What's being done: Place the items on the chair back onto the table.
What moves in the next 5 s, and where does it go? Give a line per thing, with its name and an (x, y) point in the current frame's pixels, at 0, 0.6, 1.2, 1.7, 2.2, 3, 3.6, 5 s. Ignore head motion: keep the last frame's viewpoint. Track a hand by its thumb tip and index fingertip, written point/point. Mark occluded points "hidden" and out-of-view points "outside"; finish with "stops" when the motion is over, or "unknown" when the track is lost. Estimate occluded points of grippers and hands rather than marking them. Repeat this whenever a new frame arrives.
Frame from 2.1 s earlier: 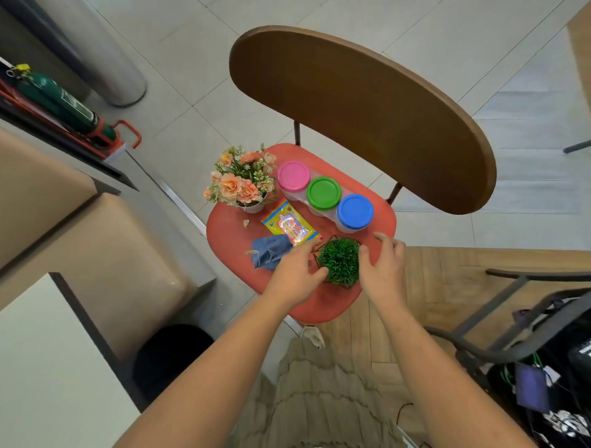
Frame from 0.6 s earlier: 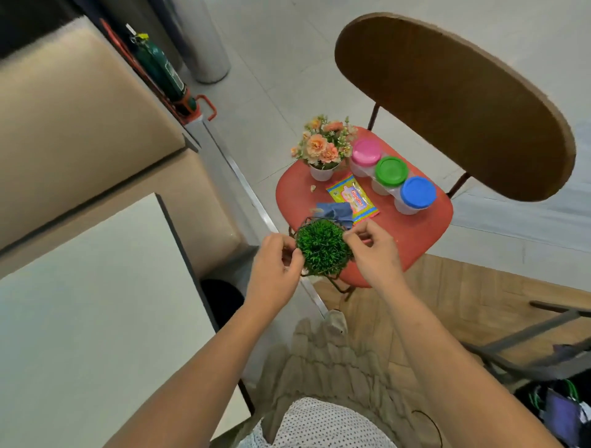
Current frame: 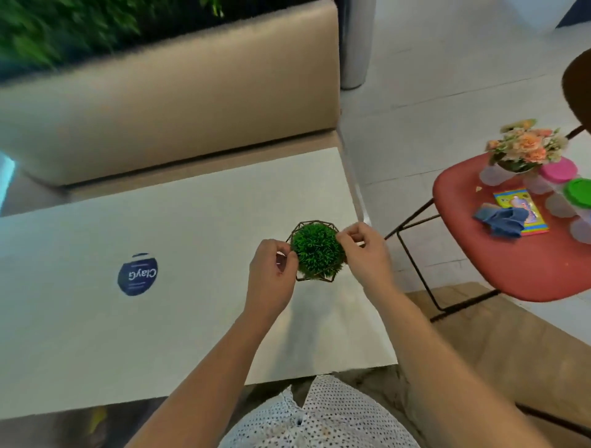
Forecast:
green faux plant in geometric wire frame: (317, 249) (242, 267) (159, 280) (89, 284) (81, 283) stops
left hand: (290, 253)/(290, 252) (207, 276)/(208, 273) (119, 296)/(120, 293) (49, 299)/(52, 296) (40, 298)/(44, 290) (64, 299)/(42, 277) (56, 297)/(42, 273) (170, 270)/(149, 245)
right hand: (338, 234)/(340, 240) (257, 248)/(259, 253) (168, 281)/(164, 264) (86, 290)/(85, 272) (75, 286)/(81, 268) (76, 284)/(76, 265) (72, 283)/(73, 263) (194, 260)/(191, 234)

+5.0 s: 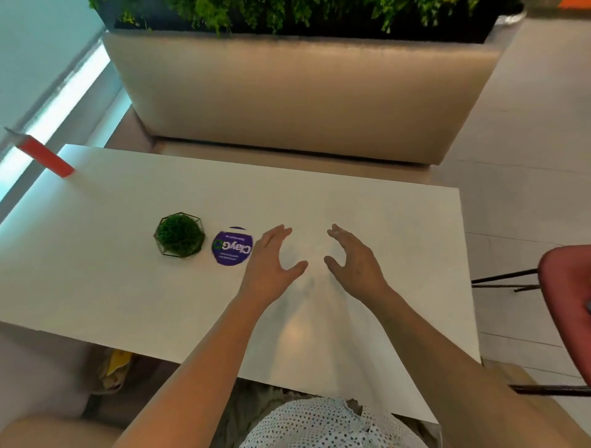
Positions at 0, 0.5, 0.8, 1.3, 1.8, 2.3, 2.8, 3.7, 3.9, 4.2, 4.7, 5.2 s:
white pot of peach flowers: hidden outside outside outside outside outside outside outside outside outside (462, 236) (363, 239)
left hand: (307, 259)/(289, 228) (442, 299)/(422, 259) (482, 308)/(465, 262) (564, 343)/(558, 290) outside outside outside outside outside outside/(584, 239) (453, 273)/(433, 248) (376, 279)/(346, 258)
right hand: (327, 258)/(329, 231) (458, 294)/(458, 267) (502, 304)/(507, 278) outside outside outside outside outside outside outside (471, 271)/(481, 250) (386, 272)/(387, 245)

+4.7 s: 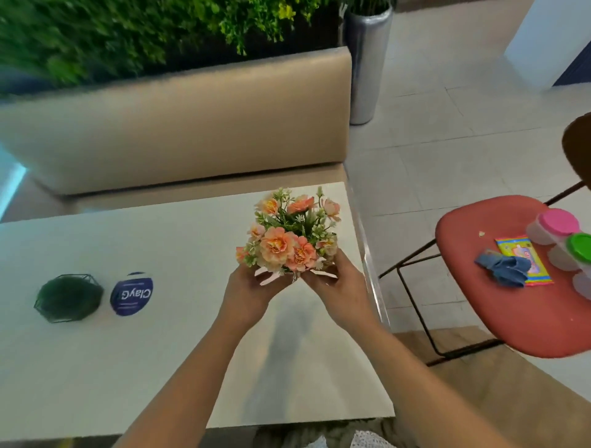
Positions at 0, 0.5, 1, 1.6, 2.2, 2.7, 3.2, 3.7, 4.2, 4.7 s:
white pot of peach flowers: (290, 236) (192, 266) (115, 297) (94, 282) (101, 282) (101, 282) (100, 281) (97, 285) stops
left hand: (294, 274)/(281, 253) (216, 301)/(193, 286) (133, 325)/(119, 320) (108, 308)/(94, 300) (107, 301)/(102, 300) (114, 306)/(104, 299) (110, 311)/(96, 301) (137, 320)/(120, 316) (227, 310)/(207, 296) (283, 275)/(262, 248)
right hand: (302, 268)/(313, 244) (221, 292)/(225, 263) (138, 312)/(141, 289) (114, 297)/(115, 279) (122, 296)/(124, 279) (121, 294)/(125, 278) (122, 296)/(131, 274) (166, 296)/(167, 275) (265, 298)/(262, 277) (330, 265)/(330, 245)

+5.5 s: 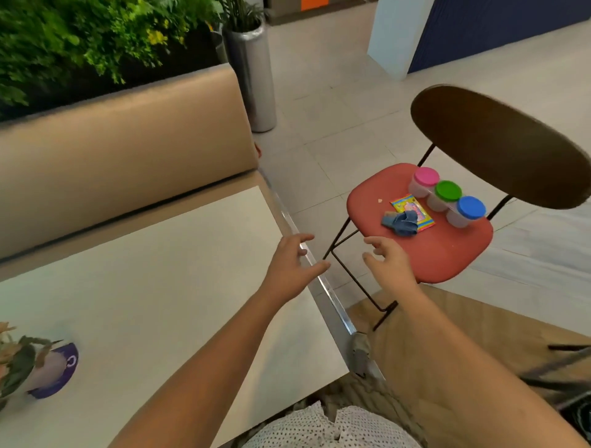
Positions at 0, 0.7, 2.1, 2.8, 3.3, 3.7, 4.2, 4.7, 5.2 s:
three-jar container set with pink, green and blue lids: (446, 193) (446, 193) (372, 223) (241, 268) (139, 333) (113, 354) (16, 419) outside outside
left hand: (330, 261)/(315, 234) (431, 227)/(412, 208) (354, 186)/(342, 188) (182, 284)/(183, 282) (33, 381)/(50, 374) (2, 417)/(16, 409) outside outside outside
right hand: (366, 254)/(366, 240) (451, 213)/(467, 193) (403, 239)/(402, 194) (285, 239)/(282, 238) (169, 303)/(171, 298) (146, 309)/(146, 302) (38, 356)/(38, 343) outside outside

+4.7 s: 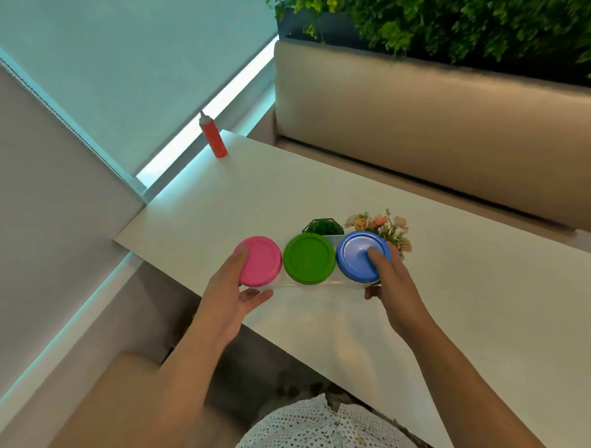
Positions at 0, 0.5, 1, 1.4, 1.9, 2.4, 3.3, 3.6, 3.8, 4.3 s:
three-jar container set with pink, green and blue lids: (309, 259) (296, 246) (254, 238) (202, 213) (189, 207) (184, 199) (178, 184) stops
left hand: (247, 250)/(246, 250) (232, 248)/(232, 248) (195, 252)/(199, 254) (158, 222)/(153, 218) (164, 218)/(153, 217) (164, 227)/(158, 205) (171, 206)/(161, 183) (179, 196)/(171, 176) stops
right hand: (371, 248)/(369, 237) (360, 229)/(364, 236) (312, 206)/(316, 212) (245, 192)/(251, 194) (219, 190)/(224, 190) (208, 186)/(209, 176) (200, 173)/(197, 159) (197, 134)/(221, 112) (195, 129)/(210, 113) (201, 137)/(209, 127)

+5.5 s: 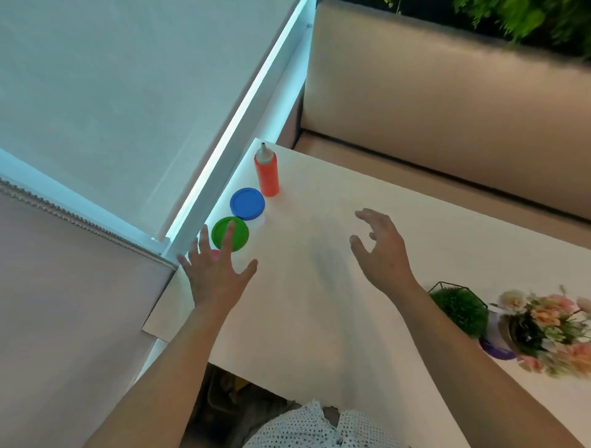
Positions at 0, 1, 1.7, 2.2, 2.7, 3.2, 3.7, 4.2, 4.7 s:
green faux plant in geometric wire frame: (459, 310) (440, 316) (464, 318) (468, 316) (468, 316) (472, 317) stops
white pot of peach flowers: (543, 331) (543, 331) (527, 326) (547, 335) (546, 335) (567, 342) (565, 340) (552, 336) (532, 329)
left hand: (255, 261)/(229, 225) (447, 346)/(431, 285) (469, 342)/(463, 286) (471, 339)/(470, 285) (469, 340)/(470, 285) (473, 340)/(474, 286) (473, 340)/(475, 286) (474, 342)/(475, 282) (465, 336)/(464, 294)
right hand: (355, 236)/(356, 214) (451, 330)/(453, 289) (524, 378)/(538, 348) (517, 362)/(542, 350) (521, 358)/(532, 343) (536, 365)/(560, 344) (536, 362)/(554, 346) (532, 361)/(530, 343) (517, 372)/(527, 352)

